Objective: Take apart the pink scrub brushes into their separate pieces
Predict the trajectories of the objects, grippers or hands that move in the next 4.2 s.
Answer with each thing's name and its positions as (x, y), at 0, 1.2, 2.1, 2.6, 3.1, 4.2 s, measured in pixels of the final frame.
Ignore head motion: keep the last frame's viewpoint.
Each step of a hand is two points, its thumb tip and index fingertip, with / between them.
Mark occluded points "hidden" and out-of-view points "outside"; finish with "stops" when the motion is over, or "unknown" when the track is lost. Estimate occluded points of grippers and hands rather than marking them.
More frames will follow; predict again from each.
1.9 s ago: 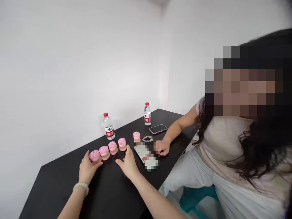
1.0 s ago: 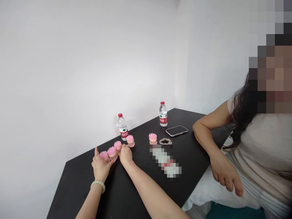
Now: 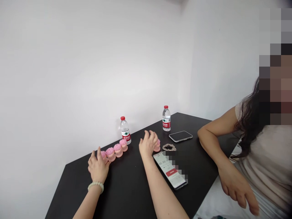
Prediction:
pink bristle brush head: (157, 144) (133, 196) outside outside outside (156, 203)
clear plastic brush body: hidden (126, 204) outside outside outside outside
left hand: (107, 157)/(99, 148) (127, 211)/(124, 200) outside outside outside outside
right hand: (143, 140)/(145, 132) (131, 209)/(128, 188) outside/(145, 218) outside/(147, 209) outside/(144, 214) (154, 216)/(150, 195)

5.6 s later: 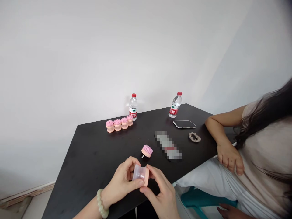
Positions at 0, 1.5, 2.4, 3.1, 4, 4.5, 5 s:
clear plastic brush body: (139, 175) (130, 164) (127, 159) (130, 159) (133, 157) stops
peach round brush cap: (146, 176) (153, 175) (137, 158) (143, 157) stops
left hand: (146, 182)/(141, 170) (136, 165)/(132, 164) (127, 164)/(129, 157) (130, 164)/(130, 152) (133, 163)/(134, 152) (134, 166)/(133, 150) (121, 151)/(118, 139)
right hand: (141, 185)/(146, 168) (151, 179)/(152, 167) (136, 165)/(136, 159) (150, 155)/(149, 144) (154, 153)/(149, 143) (157, 158)/(150, 142) (154, 172)/(151, 164)

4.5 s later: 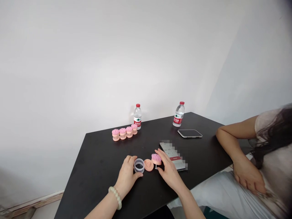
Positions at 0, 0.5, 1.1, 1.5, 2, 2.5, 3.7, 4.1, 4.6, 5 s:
pink bristle brush head: (115, 133) (115, 133) (116, 133) (115, 150) outside outside (88, 198) (96, 190) (100, 197) (106, 198)
clear plastic brush body: (116, 137) (116, 137) (116, 138) (119, 156) (140, 211) (126, 216) (103, 190) (109, 183) (114, 196) (108, 218)
peach round brush cap: (116, 139) (116, 139) (117, 140) (121, 159) (147, 209) (135, 214) (119, 185) (119, 179) (117, 180) (117, 180)
left hand: (140, 174)/(138, 159) (127, 159)/(124, 147) (117, 132)/(116, 131) (120, 149)/(119, 150) outside/(132, 197) (127, 216)/(125, 205) (102, 195)/(92, 186) (107, 190)/(98, 180) (109, 204)/(106, 183) (110, 214)/(111, 190)
right hand: (162, 167)/(154, 151) (159, 181)/(156, 172) (153, 186)/(149, 182) (155, 188)/(151, 182) outside/(139, 192) outside/(129, 201) (121, 192)/(121, 184) (123, 188)/(120, 178) (113, 206)/(113, 187) outside/(115, 204)

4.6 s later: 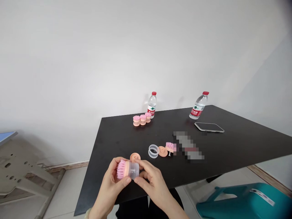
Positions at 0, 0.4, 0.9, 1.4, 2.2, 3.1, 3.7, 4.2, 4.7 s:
pink bristle brush head: (123, 169) (129, 170) (145, 181) (144, 191) (147, 191) (153, 177) (135, 164) (126, 158) (126, 158)
clear plastic brush body: (134, 170) (130, 186) (133, 186) (129, 189) (133, 192) (119, 168) (112, 167) (113, 163) (112, 163)
left hand: (131, 176)/(126, 160) (132, 183)/(130, 166) (137, 192)/(134, 175) (131, 186)/(134, 179) (135, 185)/(136, 184) (119, 174)/(122, 159) (111, 174)/(115, 159) (110, 170)/(116, 153) (111, 166)/(114, 154)
right hand: (133, 178)/(132, 164) (136, 199)/(135, 177) (140, 190)/(139, 173) (136, 218)/(136, 179) (137, 206)/(138, 180) (146, 183)/(148, 169) (135, 172)/(128, 160) (126, 164)/(117, 149) (127, 164)/(118, 149)

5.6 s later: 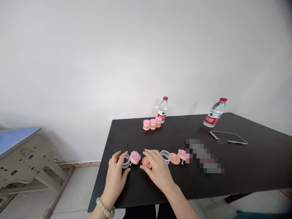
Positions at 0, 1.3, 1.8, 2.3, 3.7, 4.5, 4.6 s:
pink bristle brush head: (146, 122) (146, 122) (148, 122) (144, 120) (148, 194) (144, 193) (144, 193)
clear plastic brush body: (146, 127) (146, 127) (148, 126) (147, 125) (157, 196) (154, 195) (154, 195)
peach round brush cap: (146, 129) (146, 129) (148, 128) (149, 127) (168, 201) (164, 198) (164, 199)
left hand: (125, 166)/(128, 153) (133, 153)/(130, 141) (154, 121)/(150, 120) (149, 118)/(146, 117) (162, 204)/(154, 187) (159, 196)/(150, 187) (158, 197)/(151, 189)
right hand: (143, 165)/(141, 154) (165, 175)/(160, 173) unknown

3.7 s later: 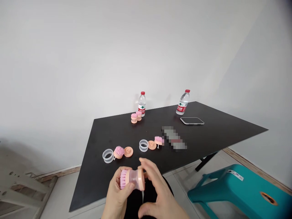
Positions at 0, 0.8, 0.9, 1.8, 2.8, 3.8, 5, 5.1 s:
pink bristle brush head: (125, 179) (122, 179) (122, 179) (92, 135) (109, 141) (122, 155) stops
clear plastic brush body: (134, 179) (132, 178) (132, 179) (100, 134) (112, 152) (113, 154) (106, 154) (105, 153)
peach round brush cap: (141, 179) (138, 178) (138, 179) (113, 136) (108, 134) stops
left hand: (135, 182)/(131, 172) (132, 177)/(128, 173) (132, 178)/(128, 174) (99, 132)/(93, 131) (105, 150)/(108, 138) (112, 155)/(117, 149) (99, 142)/(104, 154) (97, 141)/(103, 153)
right hand: (138, 209)/(140, 165) (132, 191)/(132, 167) (133, 189)/(131, 171) (110, 133)/(113, 132) (110, 154)/(114, 146) (115, 162)/(116, 153) (120, 156)/(108, 155) (120, 156)/(110, 153)

